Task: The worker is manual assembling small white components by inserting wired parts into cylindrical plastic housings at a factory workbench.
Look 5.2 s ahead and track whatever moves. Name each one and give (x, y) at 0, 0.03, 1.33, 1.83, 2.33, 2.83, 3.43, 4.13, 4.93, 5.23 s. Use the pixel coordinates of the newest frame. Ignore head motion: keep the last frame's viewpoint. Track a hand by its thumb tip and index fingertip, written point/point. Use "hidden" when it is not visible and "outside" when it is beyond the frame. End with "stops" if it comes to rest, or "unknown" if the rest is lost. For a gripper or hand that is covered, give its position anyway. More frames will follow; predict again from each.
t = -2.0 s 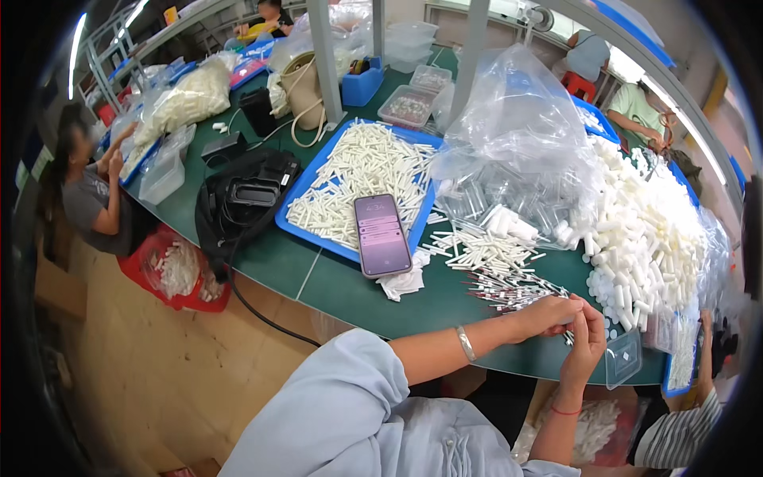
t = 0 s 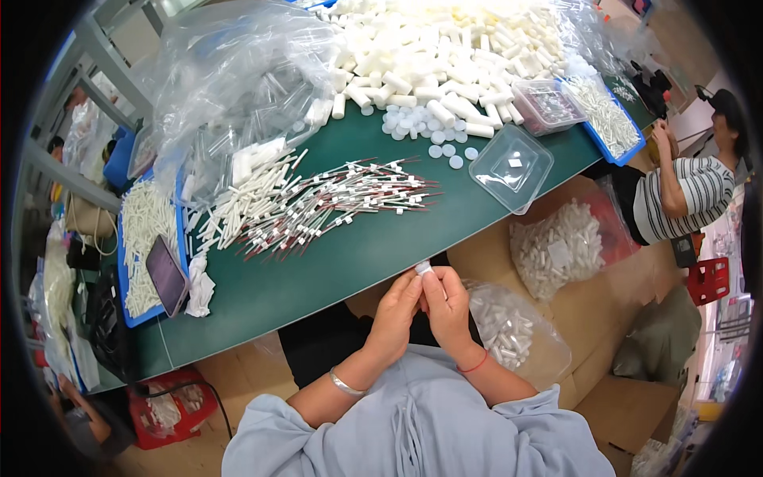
capped white cylindrical housing: (423, 270) (424, 269) (477, 322) hidden hidden hidden hidden hidden hidden hidden
wired part with white sleeve: hidden hidden hidden hidden hidden (340, 159) (351, 173) (399, 198) (479, 172) (462, 189)
translucent round cap: hidden hidden hidden hidden hidden hidden hidden hidden (418, 172) (402, 175)
left hand: (415, 279)/(430, 269) (416, 278)/(430, 269) (468, 317)/(471, 309) (304, 169)/(302, 173) (301, 155)/(301, 153) (328, 166)/(334, 163) (345, 179)/(344, 174) (389, 195)/(392, 184) (416, 172)/(423, 164) (398, 176)/(408, 167)
right hand: (427, 273)/(422, 281) (427, 273)/(422, 280) (469, 341)/(484, 301) (501, 283)/(506, 259) (364, 160)/(367, 161) (351, 164)/(353, 159) (364, 175)/(362, 168) (404, 208)/(403, 186) (466, 175)/(464, 163) (446, 191)/(447, 178)

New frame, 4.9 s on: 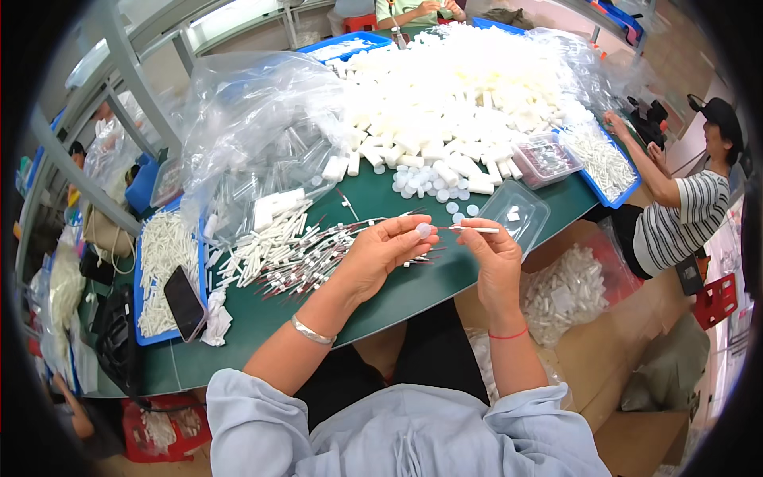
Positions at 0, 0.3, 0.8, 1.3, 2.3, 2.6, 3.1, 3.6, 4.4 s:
wired part with white sleeve: (477, 229) (461, 245) (463, 246) (462, 250) (477, 239) (472, 239) (461, 234) hidden hidden
translucent round cap: (423, 230) (409, 232) (412, 239) (420, 247) (453, 239) (451, 246) (445, 245) (395, 250) hidden
white cylindrical housing: hidden hidden hidden hidden hidden hidden (416, 162) (384, 265) (385, 256)
left hand: (421, 230)/(428, 222) (405, 233)/(414, 225) (405, 238)/(416, 229) (413, 248)/(423, 239) (438, 185)/(444, 173) (435, 177)/(441, 170) (421, 191)/(423, 178) (383, 253)/(397, 253) (368, 238)/(366, 212)
right hand: (466, 232)/(464, 222) (447, 247)/(448, 236) (447, 251)/(448, 239) (449, 254)/(450, 243) (463, 236)/(458, 235) (462, 241)/(452, 239) (453, 238)/(441, 233) (402, 262)/(401, 251) (395, 268)/(389, 247)

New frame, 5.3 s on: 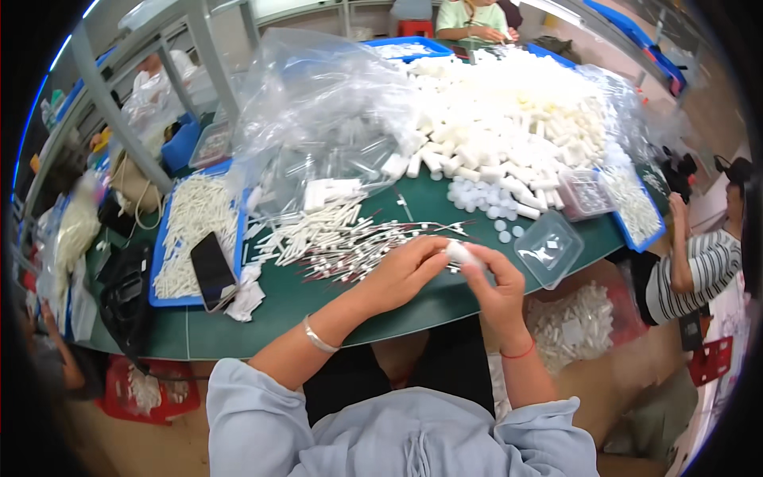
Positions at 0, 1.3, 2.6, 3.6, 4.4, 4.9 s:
white cylindrical housing: (464, 256) (462, 342) stops
left hand: (442, 258)/(450, 247) (460, 322)/(481, 327) (452, 331)/(470, 322) (454, 326)/(478, 321) (471, 333)/(477, 323) (459, 335)/(474, 332)
right hand: (465, 266)/(468, 248) (489, 343)/(496, 320) (460, 333)/(463, 335) (455, 336)/(465, 333) (459, 332)/(466, 328) (456, 336)/(468, 325)

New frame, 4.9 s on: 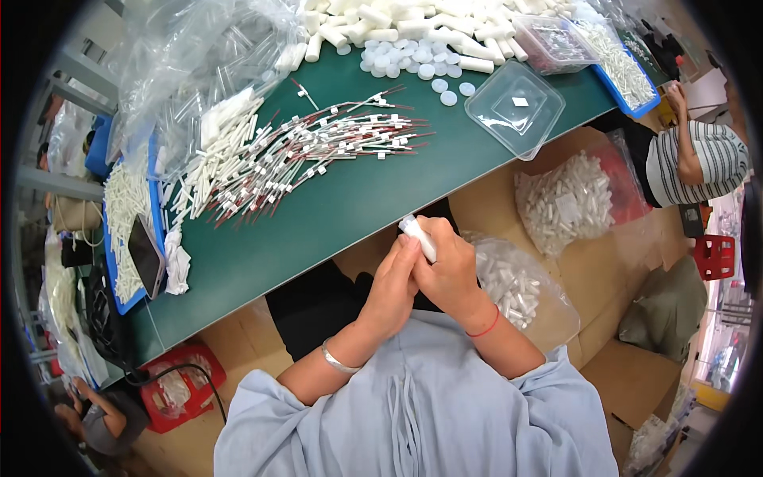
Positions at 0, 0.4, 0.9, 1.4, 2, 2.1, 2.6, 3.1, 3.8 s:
translucent round cap: (408, 223) (407, 220) (421, 236) (447, 257) hidden hidden hidden hidden hidden
white cylindrical housing: (421, 241) (419, 240) (427, 262) (446, 281) hidden hidden hidden hidden hidden
left hand: (411, 237)/(433, 229) (400, 229)/(430, 224) (418, 236)/(442, 251) (447, 258)/(464, 275) outside outside outside (158, 472)/(183, 469) (266, 123)/(263, 121)
right hand: (407, 240)/(418, 222) (398, 237)/(416, 224) (434, 293)/(432, 226) (450, 299)/(451, 248) (512, 325)/(525, 296) (509, 319)/(520, 290) (445, 160)/(433, 147) (415, 117)/(407, 107) (323, 88)/(331, 88)

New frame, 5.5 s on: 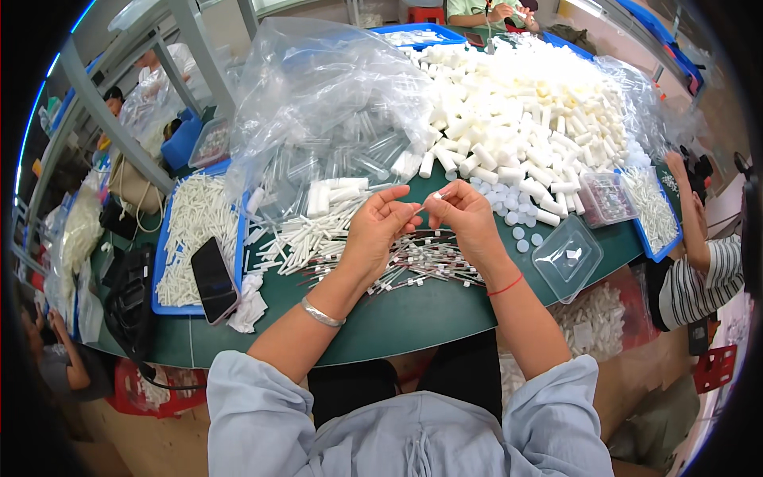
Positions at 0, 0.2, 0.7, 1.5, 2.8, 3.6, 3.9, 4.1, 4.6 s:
red-tipped wired part: (427, 204) (423, 209) (412, 208) (421, 201) (522, 207) (433, 202) (403, 202) (412, 196) (418, 201)
thin white sleeve: hidden hidden hidden (413, 205) (526, 201) hidden hidden hidden (444, 208)
translucent round cap: hidden hidden hidden hidden hidden (427, 186) (395, 197) (386, 195) (389, 200)
left hand: (410, 206)/(405, 191) (413, 207)/(408, 191) (407, 206)/(405, 186) (412, 209)/(413, 204) (463, 213)/(460, 190) (423, 184)/(426, 177) (386, 194)/(398, 183) (378, 193)/(386, 179) (384, 200)/(390, 188)
right hand: (430, 200)/(436, 199) (418, 213)/(427, 212) (420, 210)/(421, 212) (429, 202)/(431, 204) (538, 183)/(531, 180) (451, 195)/(446, 191) (411, 204)/(404, 203) (422, 200)/(417, 197) (424, 206)/(425, 202)

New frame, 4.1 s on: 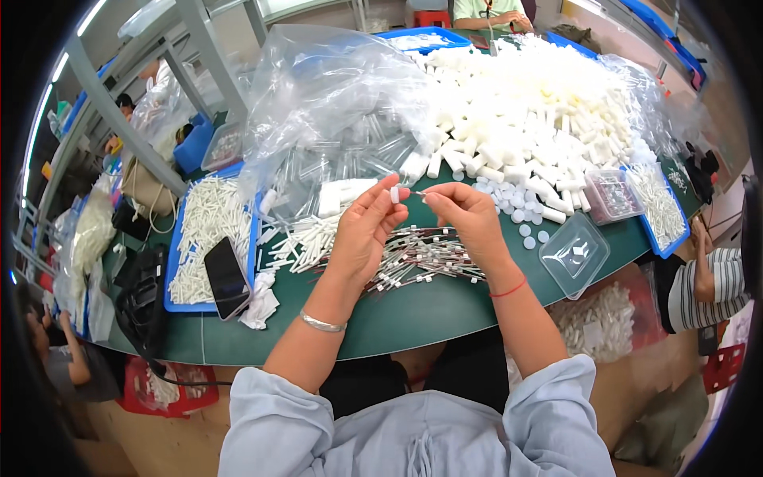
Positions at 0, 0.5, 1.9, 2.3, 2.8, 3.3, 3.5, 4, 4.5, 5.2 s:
red-tipped wired part: (420, 194) (426, 199) (425, 220) hidden hidden hidden hidden (586, 171) (458, 183) (436, 194)
thin white sleeve: hidden (451, 206) hidden hidden hidden hidden hidden (600, 158) (457, 181) (434, 193)
translucent round cap: (395, 194) (398, 199) (416, 219) (421, 216) (456, 183) (509, 170) (529, 175) (575, 180) (493, 204) hidden
white cylindrical housing: hidden hidden (531, 284) (531, 284) hidden hidden hidden hidden (430, 196) (416, 203)
left hand: (386, 192)/(395, 179) (392, 198)/(399, 188) (411, 215)/(414, 213) (421, 221)/(418, 212) (376, 171)/(382, 162) (475, 198)/(473, 192) (507, 244)/(498, 239) (525, 297)/(525, 284) (429, 207)/(430, 201) (415, 208)/(413, 206)
right hand: (429, 198)/(424, 196) (432, 205)/(432, 201) (430, 219)/(430, 215) (429, 217)/(428, 221) (461, 181)/(459, 185) (521, 160)/(511, 166) (547, 162)/(532, 166) (596, 168)/(582, 171) (464, 194)/(460, 181) (435, 202)/(434, 194)

